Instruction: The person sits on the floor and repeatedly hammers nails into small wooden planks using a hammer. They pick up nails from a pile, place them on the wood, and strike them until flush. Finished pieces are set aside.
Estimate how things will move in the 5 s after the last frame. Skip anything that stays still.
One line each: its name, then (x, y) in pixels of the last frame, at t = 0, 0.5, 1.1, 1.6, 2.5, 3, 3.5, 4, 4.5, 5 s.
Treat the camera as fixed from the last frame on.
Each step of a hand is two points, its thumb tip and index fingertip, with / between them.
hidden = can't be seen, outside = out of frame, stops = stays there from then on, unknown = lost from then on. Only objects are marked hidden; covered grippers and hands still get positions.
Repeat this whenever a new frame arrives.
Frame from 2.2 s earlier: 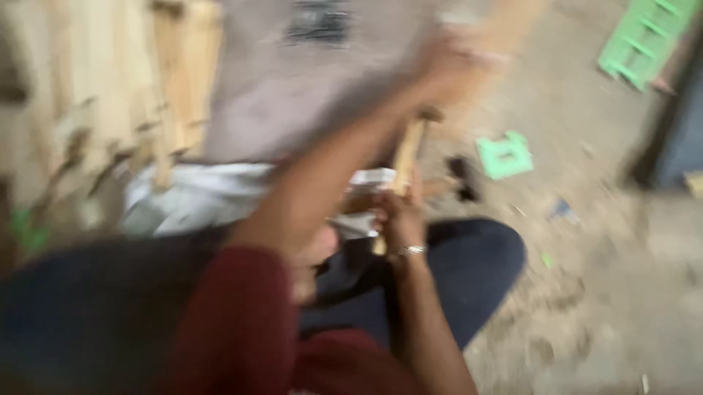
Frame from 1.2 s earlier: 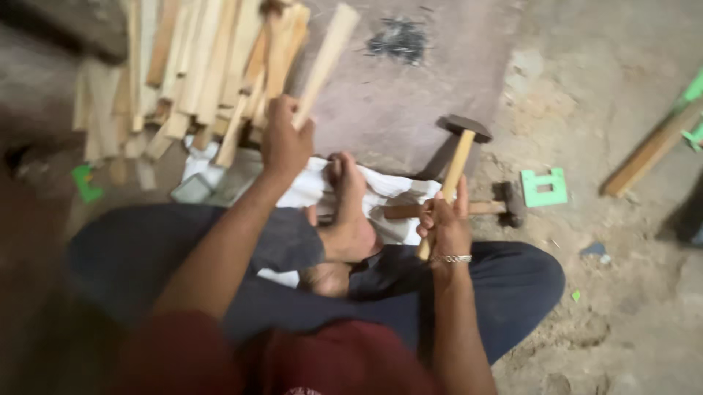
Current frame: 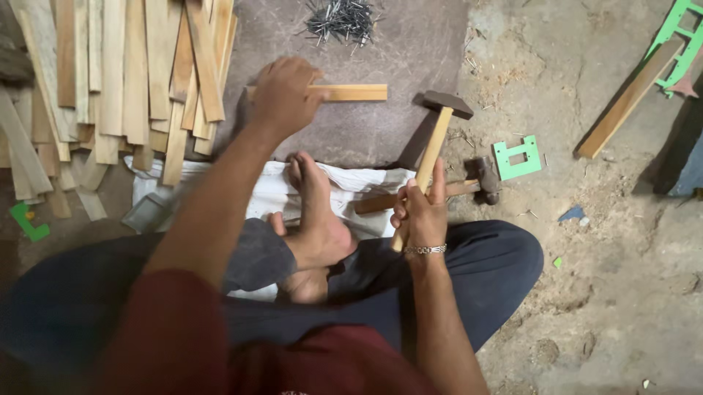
hammer with light wooden handle: (429, 159) (402, 159) (413, 167) (413, 161) (412, 160) (414, 162) (417, 163) (416, 165) (422, 116) (427, 130)
small metal nail: hidden hidden hidden (307, 19) (357, 110) (377, 70) (385, 76) (385, 78) hidden hidden
left hand: (322, 96)/(317, 76) (357, 45)/(350, 44) (325, 41)/(323, 36) (312, 26)/(306, 10) (351, 111)/(348, 99) (376, 72)/(375, 65) (383, 73)/(382, 70) (383, 79)/(386, 73) (382, 81)/(371, 37) (374, 84)/(366, 34)
right hand: (412, 183)/(440, 158) (388, 190)/(413, 158) (398, 189)/(425, 161) (399, 185)/(423, 158) (398, 186)/(424, 155) (399, 189)/(422, 158) (403, 190)/(427, 162) (403, 192)/(427, 164) (402, 170)/(423, 139) (399, 170)/(416, 140)

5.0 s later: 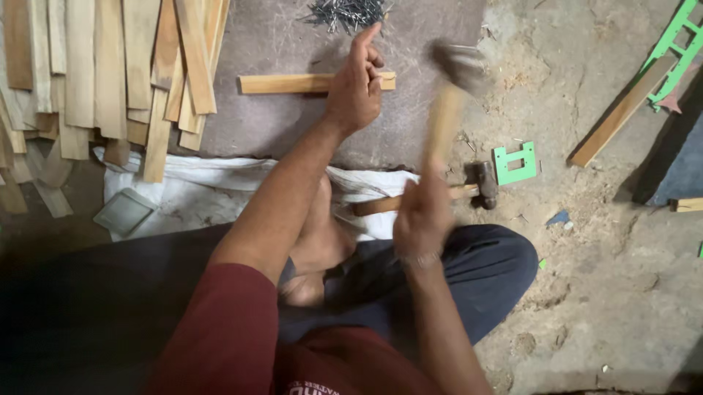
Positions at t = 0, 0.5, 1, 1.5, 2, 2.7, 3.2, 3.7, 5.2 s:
hammer with light wooden handle: (439, 137) (436, 164) (433, 166) (435, 163) (415, 163) (429, 167) (429, 168) (424, 139) (427, 183)
light wooden plank: (316, 83) (311, 77) (333, 85) (334, 93) (334, 93) (319, 93) (322, 94) (315, 95) (588, 67)
small metal nail: hidden hidden hidden hidden (350, 2) (388, 79) (389, 82) hidden hidden
left hand: (377, 78)/(373, 23) (375, 82)/(381, 61) (287, 60)/(264, 48) (339, 19)/outside (352, 2)/outside (384, 78)/(386, 71) (388, 82)/(392, 75) (387, 85)/(388, 44) (562, 66)/(589, 21)
right hand: (406, 178)/(429, 148) (413, 191)/(443, 164) (412, 190)/(444, 160) (410, 193)/(443, 162) (393, 191)/(420, 162) (408, 197)/(439, 163) (409, 197)/(441, 164) (403, 191)/(428, 157) (417, 198)/(438, 168)

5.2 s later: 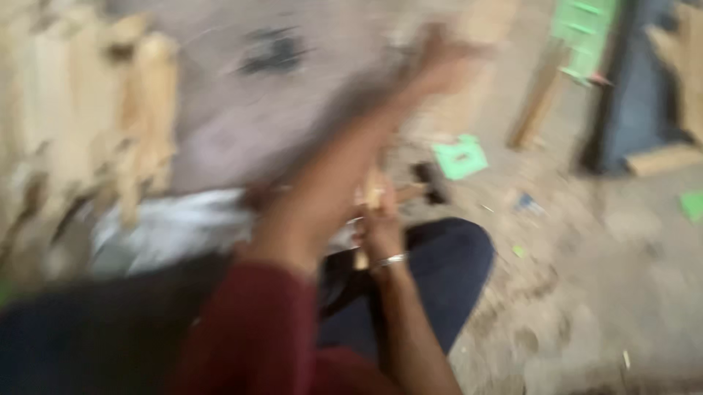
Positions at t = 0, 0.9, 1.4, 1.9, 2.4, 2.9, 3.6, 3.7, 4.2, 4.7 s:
hammer with light wooden handle: (371, 192) (367, 181) (367, 175) (366, 176) (366, 175) (341, 168) (363, 177) (364, 177) (357, 171) (339, 150)
light wooden plank: (472, 66) (515, 81) stops
orange-tan wooden plank: hidden (164, 111) (265, 133) (248, 117) (246, 118) (246, 118) (246, 122) stops
small metal nail: hidden hidden hidden hidden (257, 65) (271, 81) (309, 101) (310, 102) (311, 109) hidden
left hand: (469, 69)/(481, 29) (173, 147)/(182, 149) (241, 151)/(239, 134) (252, 126)/(245, 107) (261, 68)/(252, 65) (271, 83)/(272, 78) (305, 102)/(304, 98) (306, 102)/(305, 98) (311, 109)/(310, 100) (313, 111)/(294, 78)
right hand: (362, 206)/(381, 176) (355, 206)/(378, 175) (355, 201)/(379, 171) (353, 201)/(377, 169) (353, 201)/(377, 170) (334, 199)/(350, 164) (349, 203)/(376, 171) (349, 204)/(376, 171) (346, 201)/(367, 164) (338, 192)/(345, 157)

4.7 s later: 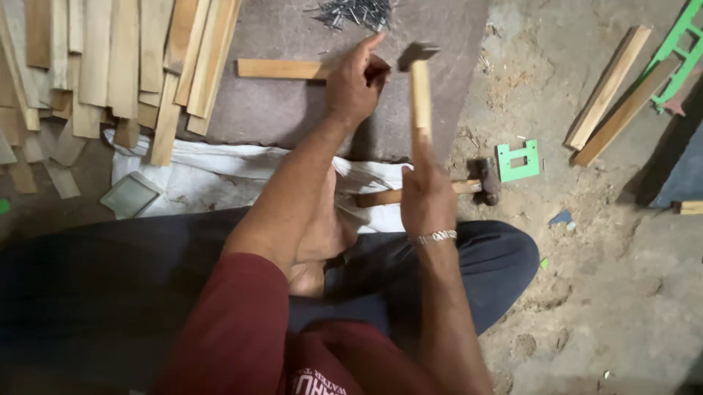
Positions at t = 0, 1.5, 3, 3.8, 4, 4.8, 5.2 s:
hammer with light wooden handle: (421, 123) (429, 157) (435, 159) (420, 160) (424, 162) (440, 123) (436, 113)
orange-tan wooden plank: (311, 70) (328, 63) (330, 74) (311, 78) stops
small metal nail: hidden hidden (339, 10) (373, 59) (382, 64) hidden hidden
left hand: (387, 74)/(381, 33) (383, 85)/(386, 56) (336, 18)/(337, 8) (371, 62)/(375, 51) (379, 64)/(380, 59) (383, 73)/(384, 43) (380, 74)/(375, 28)
right hand: (406, 168)/(426, 133) (412, 184)/(442, 154) (412, 186)/(444, 154) (399, 188)/(425, 153) (404, 193)/(432, 158) (414, 179)/(441, 147) (415, 170)/(439, 137)

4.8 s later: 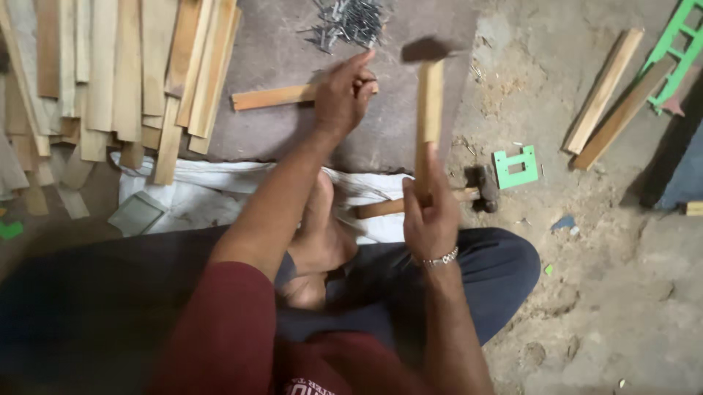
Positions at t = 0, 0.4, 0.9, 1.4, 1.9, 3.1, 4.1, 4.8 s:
hammer with light wooden handle: (428, 129) (423, 119) (412, 147) (424, 200) (408, 186) (416, 174) (400, 162) (410, 170)
orange-tan wooden plank: (304, 94) (306, 93) (304, 93) (335, 94) (650, 103) stops
pale yellow wooden plank: (211, 68) (211, 68) (211, 68) (211, 68) (211, 68) (303, 92) (312, 109) (312, 109)
small metal nail: hidden hidden hidden hidden hidden hidden (327, 36) (354, 115)
left hand: (374, 84)/(373, 56) (371, 85)/(363, 42) (354, 82)/(356, 41) (335, 87)/(336, 76) (535, 79)/(535, 48) (286, 106)/(288, 91) (331, 37)/(331, 38) (354, 119)/(359, 108)
right hand: (406, 185)/(430, 153) (406, 176)/(426, 143) (392, 184)/(420, 151) (412, 203)/(435, 179) (397, 197)/(419, 173) (399, 192)/(424, 169) (379, 190)/(409, 160) (389, 193)/(421, 166)

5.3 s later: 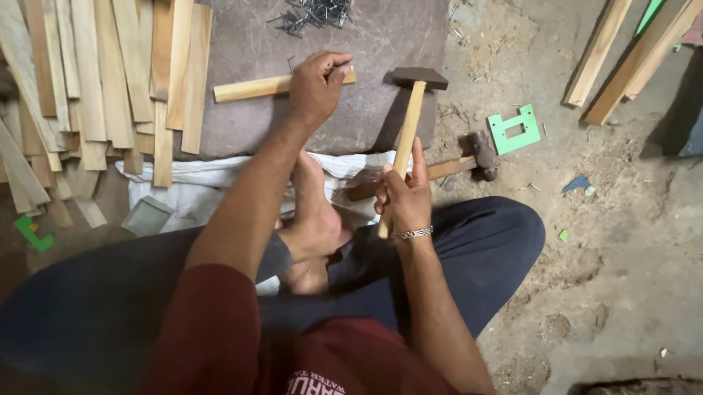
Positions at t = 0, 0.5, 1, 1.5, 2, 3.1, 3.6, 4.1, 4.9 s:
hammer with light wooden handle: (405, 143) (406, 143) (381, 110) (394, 119) (406, 149) (405, 139) (384, 150) (398, 156) (401, 151)
pale yellow wooden plank: (285, 84) (276, 85) (263, 87) (272, 87) (269, 84) (297, 89) (281, 90) stops
small metal nail: hidden hidden hidden hidden hidden hidden (303, 44) (344, 82) (351, 68)
left hand: (345, 67)/(346, 58) (349, 74)/(352, 64) (348, 78)/(331, 34) (337, 78)/(325, 29) (339, 81)/(344, 60) (283, 70)/(271, 71) (310, 55)/(301, 52) (340, 86)/(342, 78) (349, 68)/(350, 61)
right hand: (386, 169)/(416, 139) (385, 172)/(419, 141) (370, 170)/(385, 134) (374, 165)/(387, 131) (390, 180)/(412, 147) (385, 171)/(414, 134) (369, 186)/(396, 145) (380, 185)/(406, 150) (382, 185)/(411, 149)

